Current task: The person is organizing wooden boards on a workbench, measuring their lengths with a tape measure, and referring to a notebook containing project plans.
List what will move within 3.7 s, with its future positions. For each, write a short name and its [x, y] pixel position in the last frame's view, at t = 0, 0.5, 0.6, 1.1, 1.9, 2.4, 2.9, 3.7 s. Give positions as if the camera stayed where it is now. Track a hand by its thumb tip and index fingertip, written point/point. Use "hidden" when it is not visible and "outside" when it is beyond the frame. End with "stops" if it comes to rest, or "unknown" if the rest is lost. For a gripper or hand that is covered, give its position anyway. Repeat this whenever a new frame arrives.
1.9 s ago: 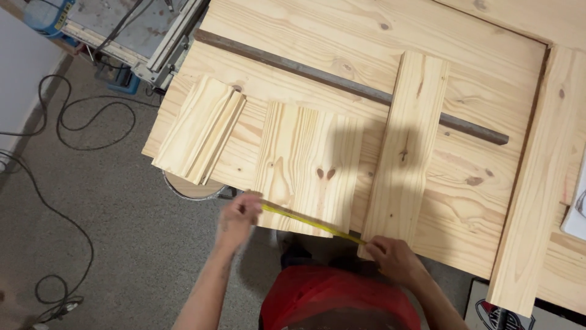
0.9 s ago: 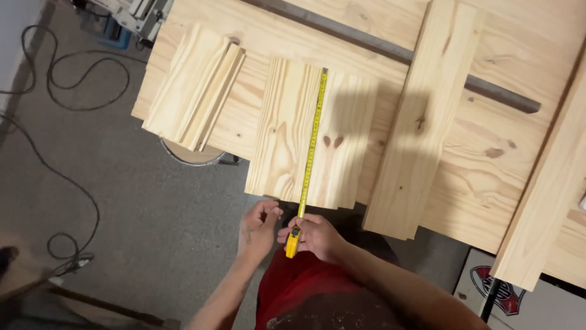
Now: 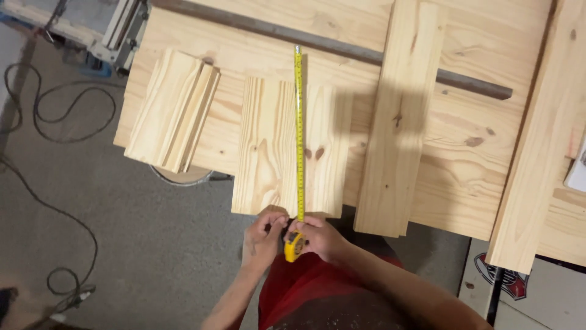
yellow tape measure: [294, 247] [361, 250] [361, 253] [369, 237] [406, 258] [465, 244] [510, 234] [515, 233]
stack of medium-length pine planks: [400, 119] [400, 119] [400, 119] [400, 119] [400, 119] [396, 127] [421, 128] [415, 124]
left hand: [284, 217]/[288, 217] [277, 214]/[285, 204] [278, 213]/[285, 206] [292, 219]/[314, 203] [282, 210]/[302, 178] [359, 220]/[354, 194] [427, 185]/[379, 154] [417, 183]/[392, 151]
right hand: [296, 224]/[291, 226] [357, 224]/[349, 238] [359, 226]/[351, 239] [372, 212]/[365, 227] [416, 235]/[405, 246] [465, 217]/[459, 229] [501, 204]/[502, 221] [509, 206]/[508, 224]

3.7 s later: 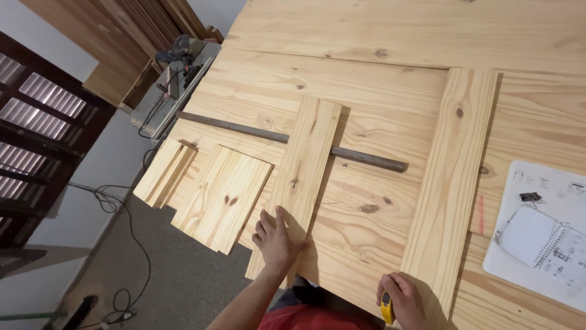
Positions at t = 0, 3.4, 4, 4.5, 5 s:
yellow tape measure: [387, 308] hidden [221, 149] [184, 134] [180, 135]
stack of medium-length pine planks: [297, 188] [319, 113] stops
left hand: [309, 241]/[277, 208] [234, 253]/[242, 250] [135, 199]/[138, 198] [149, 199]/[152, 200] [148, 200]/[149, 204]

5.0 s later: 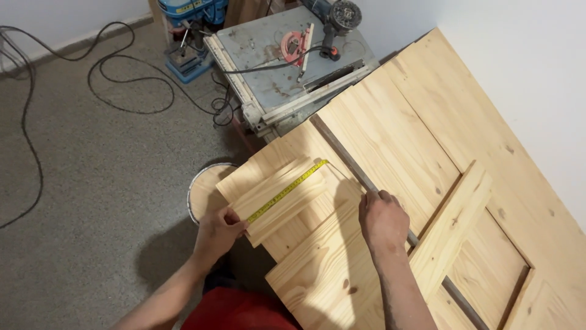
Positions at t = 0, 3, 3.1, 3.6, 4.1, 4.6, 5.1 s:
yellow tape measure: [374, 202] hidden outside outside outside outside outside
stack of short narrow pine boards: [277, 197] [159, 251] [141, 248] [139, 265] [182, 285] [186, 328] outside
left hand: [246, 224]/[239, 226] [82, 256]/[88, 190] [58, 253]/[67, 183] outside/[26, 227] outside/[102, 281] outside/[148, 304] outside
right hand: [364, 203]/[368, 206] outside/[178, 296] [128, 315]/[152, 262] [151, 311]/[187, 270] [175, 328]/[187, 303] outside outside

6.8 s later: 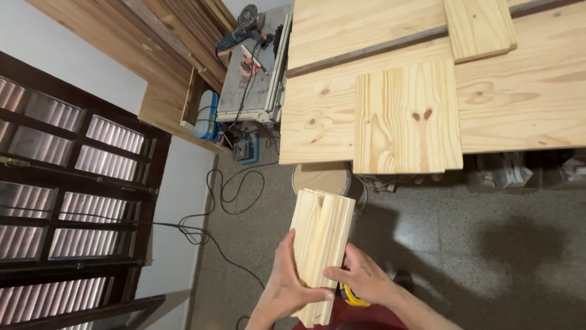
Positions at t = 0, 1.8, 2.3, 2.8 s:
yellow tape measure: [353, 296] hidden outside outside
stack of short narrow pine boards: [320, 255] [320, 271] [400, 315] outside
left hand: [336, 290]/[291, 231] [309, 306]/[310, 246] outside/[390, 302] outside

